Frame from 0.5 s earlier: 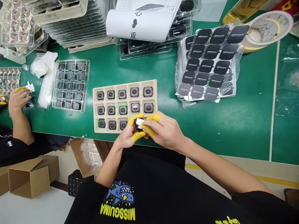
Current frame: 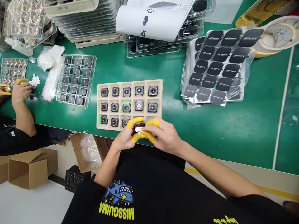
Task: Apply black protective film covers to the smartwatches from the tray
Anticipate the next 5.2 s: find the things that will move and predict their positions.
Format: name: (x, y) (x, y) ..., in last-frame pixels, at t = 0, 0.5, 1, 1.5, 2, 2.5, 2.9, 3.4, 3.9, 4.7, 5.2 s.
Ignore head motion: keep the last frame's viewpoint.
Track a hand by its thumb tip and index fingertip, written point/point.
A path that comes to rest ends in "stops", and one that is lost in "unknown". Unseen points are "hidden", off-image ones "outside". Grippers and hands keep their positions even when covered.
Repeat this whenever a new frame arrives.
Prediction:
black square smartwatch: (139, 127) (140, 129) (140, 131) (141, 129) (141, 128) (145, 124) (142, 120) (141, 124) (143, 128) stops
small white wipe: (139, 129) (142, 128) (138, 136) (142, 125) (139, 127) (147, 121) (150, 114) (164, 124) (142, 126) (295, 115) (295, 115)
left hand: (144, 136)/(143, 118) (145, 143)/(147, 123) (145, 145)/(147, 125) (145, 141)/(146, 122) (147, 143)/(149, 123) (148, 136)/(149, 119) (146, 130)/(145, 114) (144, 137)/(143, 115) (149, 142)/(149, 120) (146, 136)/(143, 121) (147, 137)/(143, 122)
right hand: (144, 131)/(140, 130) (146, 132)/(142, 131) (144, 133)/(138, 132) (146, 128)/(140, 128) (146, 128)/(140, 128) (150, 124)/(145, 124) (157, 117)/(151, 117) (165, 124)/(164, 125) (150, 127)/(141, 126) (215, 96)/(233, 75) (214, 93)/(213, 86)

